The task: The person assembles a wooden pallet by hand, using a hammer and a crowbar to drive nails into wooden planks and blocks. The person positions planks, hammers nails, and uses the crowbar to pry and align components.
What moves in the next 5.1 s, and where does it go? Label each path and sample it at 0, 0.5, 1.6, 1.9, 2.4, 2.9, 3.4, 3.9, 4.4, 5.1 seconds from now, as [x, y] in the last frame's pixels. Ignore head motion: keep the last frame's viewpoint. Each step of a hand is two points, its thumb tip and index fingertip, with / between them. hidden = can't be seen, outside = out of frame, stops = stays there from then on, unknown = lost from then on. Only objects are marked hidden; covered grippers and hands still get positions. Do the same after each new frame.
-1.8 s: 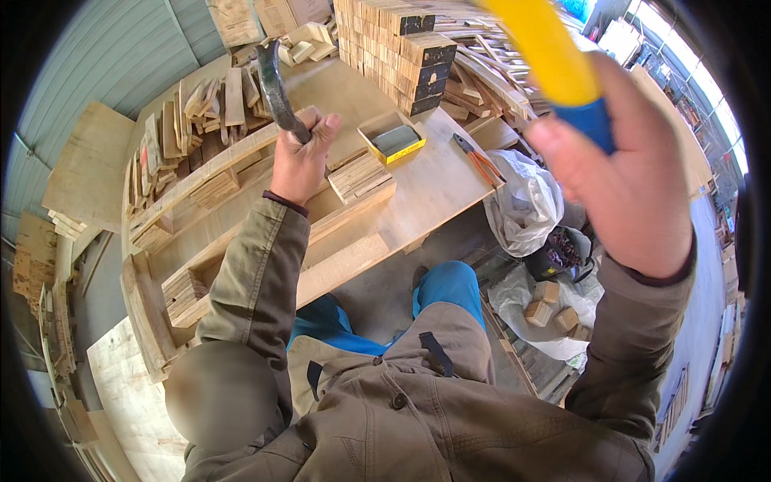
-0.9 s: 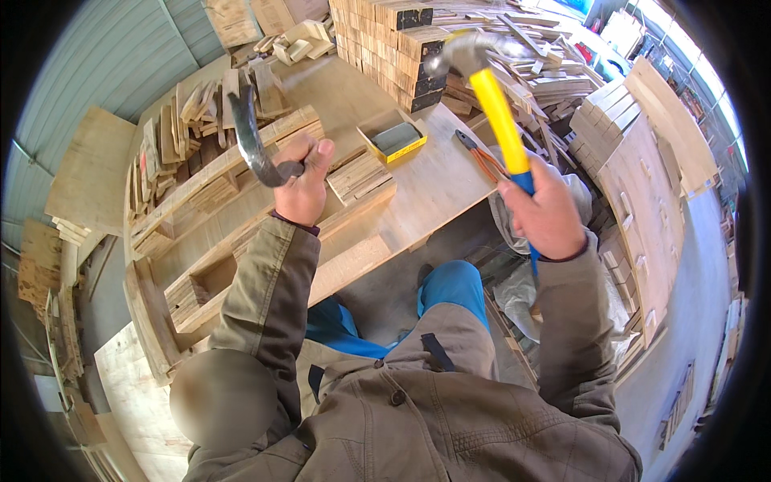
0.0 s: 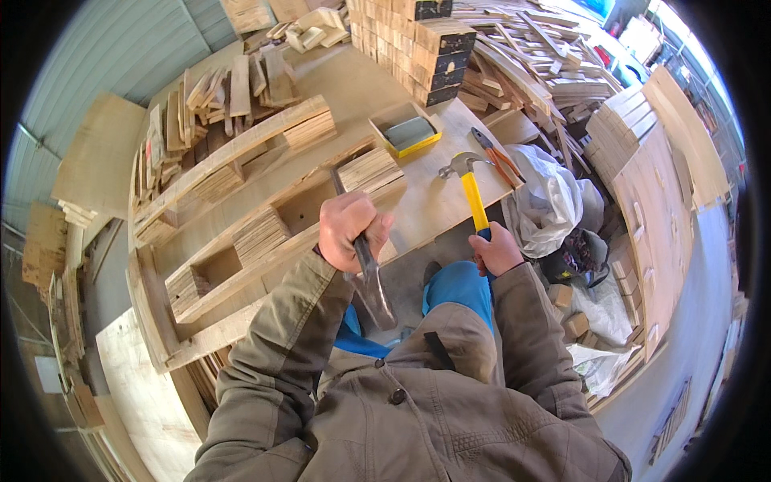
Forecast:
claw hammer with yellow and blue handle: [475, 202] [478, 203] [481, 201] [480, 202] [480, 201] [479, 201] [492, 157] outside hidden hidden
black steel crowbar: [360, 245] [192, 166] [129, 268] [129, 264] [131, 231] [132, 218] [160, 188] [177, 180] stops
left hand: [387, 212]/[355, 228] [212, 129]/[223, 161] [122, 236]/[142, 259] [126, 225]/[143, 251] [143, 190]/[155, 223] [150, 178]/[161, 212] [189, 158]/[191, 189] [200, 155]/[195, 189] stops
right hand: [472, 237]/[481, 241] [475, 236]/[483, 240] [476, 234]/[481, 237] [476, 234]/[480, 237] [475, 234]/[481, 237] [475, 234]/[482, 237] [490, 205]/[493, 205] [278, 254]/[315, 98] unknown

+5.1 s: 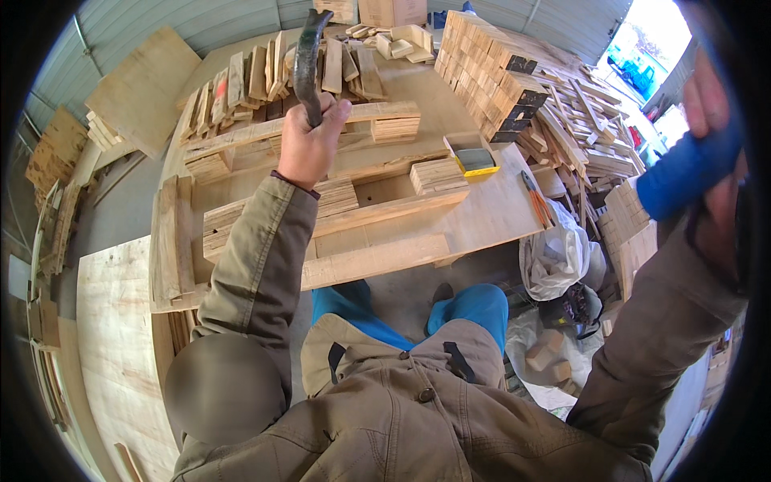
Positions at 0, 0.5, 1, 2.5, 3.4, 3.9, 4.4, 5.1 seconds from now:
claw hammer with yellow and blue handle: [687, 169] [686, 176] [549, 68] [555, 69] [469, 208] [478, 236] [480, 243] [481, 244]
black steel crowbar: [312, 112] [314, 109] [308, 111] [295, 119] [299, 253] [349, 263] [257, 223] [135, 223]
long wooden plank: [341, 176] [341, 176] [341, 176] [341, 176] [324, 170] stops
layered plywood block: [220, 229] [220, 229] [220, 229] [220, 229] [234, 222] [236, 218] [227, 221] [227, 221]
left hand: [344, 104]/[323, 131] [345, 105]/[326, 129] [342, 104]/[324, 130] [333, 107]/[317, 133] [330, 219]/[323, 229] [375, 249]/[360, 253] [275, 185]/[282, 204] [137, 186]/[152, 213]
right hand: [642, 61]/[623, 34] [655, 49]/[638, 55] [553, 129]/[553, 82] [522, 119]/[521, 95] [471, 245]/[480, 249] [481, 270]/[487, 273] stops

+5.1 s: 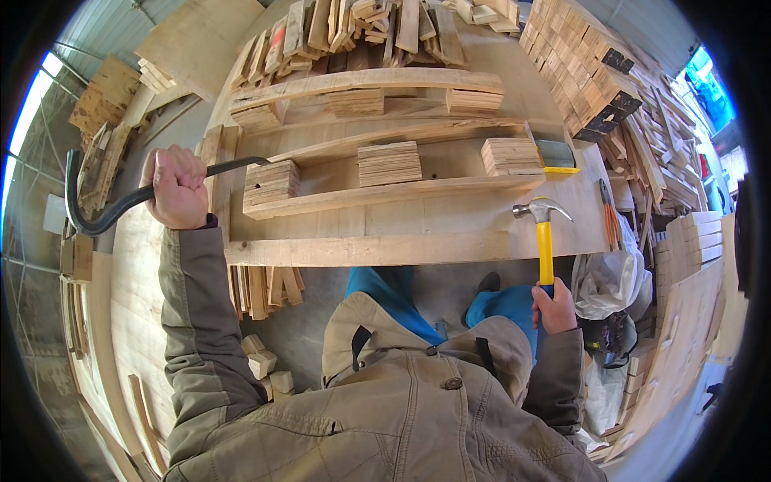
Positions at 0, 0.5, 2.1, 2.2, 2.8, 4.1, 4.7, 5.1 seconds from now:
claw hammer with yellow and blue handle: [545, 253] [547, 253] [563, 240] [570, 235] hidden [460, 164] [471, 259] [516, 251]
black steel crowbar: [154, 190] [161, 189] [184, 160] [184, 148] [206, 94] [195, 217] [231, 229] [193, 223]
left hand: [157, 150]/[175, 178] [166, 150]/[182, 177] [210, 127]/[212, 151] [210, 117]/[211, 141] [231, 64]/[223, 103] [198, 178]/[215, 194] [206, 252]/[231, 251] [153, 253]/[177, 258]
right hand: [535, 288]/[538, 290] [536, 289]/[538, 289] [549, 281]/[552, 280] [554, 278]/[557, 276] [546, 112]/[532, 29] [455, 237]/[475, 235] [474, 304]/[486, 298] [509, 293]/[515, 295]

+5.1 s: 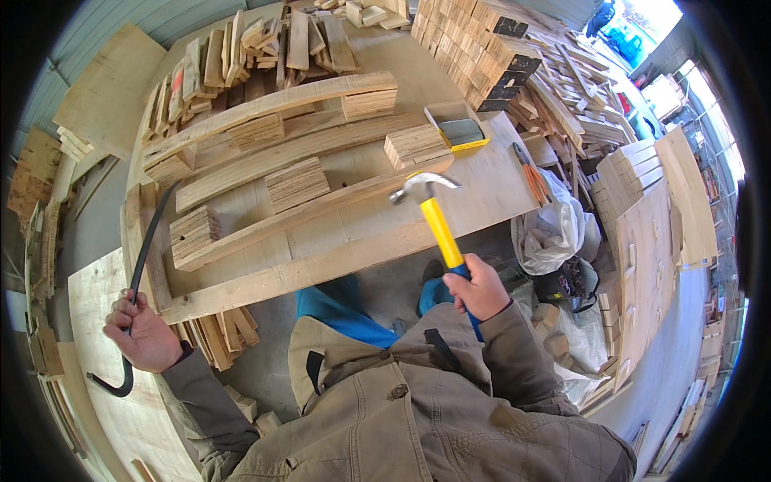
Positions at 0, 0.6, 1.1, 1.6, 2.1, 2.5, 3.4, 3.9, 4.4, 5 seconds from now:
claw hammer with yellow and blue handle: [442, 234] [477, 235] [477, 238] [479, 232] [662, 142] [670, 128] [704, 140] [671, 129] [590, 128] [582, 164]
black steel crowbar: [133, 289] [178, 284] [180, 272] [197, 171] [254, 95] [260, 97] [269, 118] [260, 135] [292, 147] [295, 186]
left hand: [105, 328]/[127, 327] [104, 321]/[151, 324] [112, 268]/[157, 295] [265, 111]/[265, 177] [322, 70]/[296, 131] [322, 74]/[293, 136] [338, 102]/[302, 154] [330, 117]/[294, 168] [351, 131]/[317, 177] [353, 166]/[320, 202]
right hand: [447, 276]/[454, 276] [472, 271]/[476, 275] [471, 272]/[473, 275] [474, 269]/[477, 271] [635, 228]/[619, 185] [645, 279]/[639, 196] [690, 235]/[678, 161] [663, 258]/[659, 191] [614, 286]/[626, 230] [573, 299]/[588, 252]

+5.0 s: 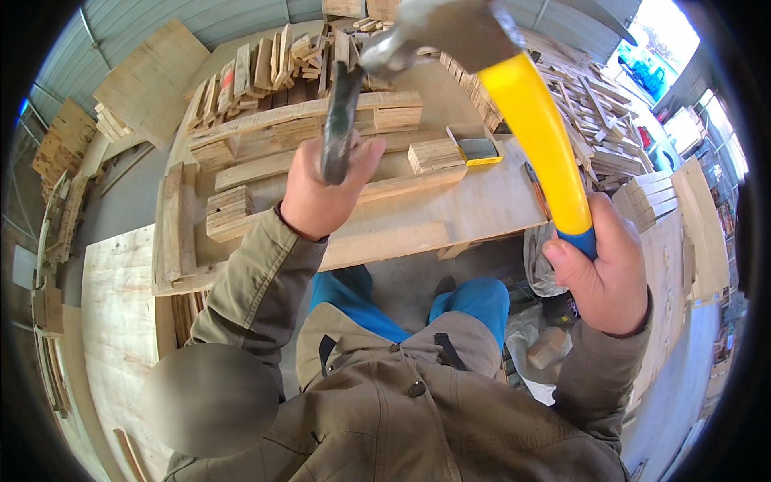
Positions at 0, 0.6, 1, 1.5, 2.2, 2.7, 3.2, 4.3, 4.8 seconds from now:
claw hammer with yellow and blue handle: [545, 139] [487, 230] [494, 261] [494, 270] [494, 284] [520, 270] hidden [677, 185] [646, 163]
black steel crowbar: [335, 157] [344, 267] [288, 241] [361, 152] [422, 117] [466, 93] [532, 92] [519, 90] [518, 92]
long wooden plank: [367, 192] [342, 198] [467, 179] stops
layered plywood block: hidden [329, 169] [348, 166] stops
left hand: [380, 146]/[352, 172] [388, 305]/[360, 308] [290, 231]/[291, 247] [382, 109]/[385, 151] [444, 83]/[440, 120] [513, 97]/[503, 116] [555, 104]/[535, 114] [541, 104]/[522, 121] [541, 104]/[520, 120]
right hand: [548, 246]/[560, 212] [487, 271]/[491, 271] [490, 295]/[494, 298] [488, 304]/[492, 308] [489, 316]/[491, 320] [513, 305]/[514, 306] [722, 264]/[715, 225] [673, 242]/[678, 210] [655, 246]/[659, 219]

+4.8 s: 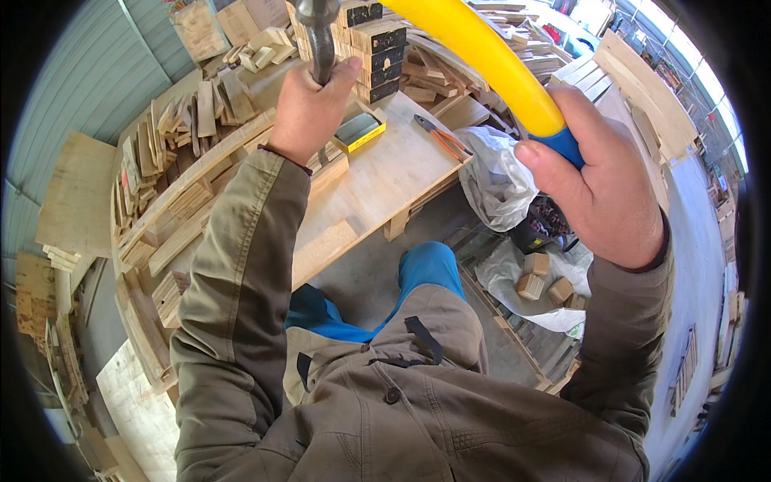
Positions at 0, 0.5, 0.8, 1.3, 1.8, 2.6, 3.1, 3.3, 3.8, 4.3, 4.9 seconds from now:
claw hammer with yellow and blue handle: [488, 54] [521, 60] [538, 64] [486, 68] [595, 75] [495, 84] [490, 87] [619, 88] [523, 97] [523, 151] [383, 151]
black steel crowbar: [322, 66] [326, 63] [318, 68] [323, 75] [322, 76] [330, 91] [331, 94] [335, 93] [350, 112] [386, 220] [289, 259]
long wooden plank: [320, 181] [320, 181] [320, 181] [320, 181] [320, 181] [320, 181] [320, 181] [320, 181] [320, 181] [261, 240] [253, 215]
layered plywood block: [325, 158] [325, 158] [325, 158] [325, 158] [325, 158] hidden hidden hidden hidden [309, 154] [298, 149]
left hand: [354, 62]/[340, 92] [359, 64]/[343, 95] [356, 64]/[339, 96] [358, 71]/[343, 101] [358, 76]/[342, 106] [366, 90]/[355, 112] [368, 93]/[358, 116] [369, 94]/[357, 113] [382, 112]/[370, 131] [416, 210]/[390, 218] [330, 244]/[300, 256]

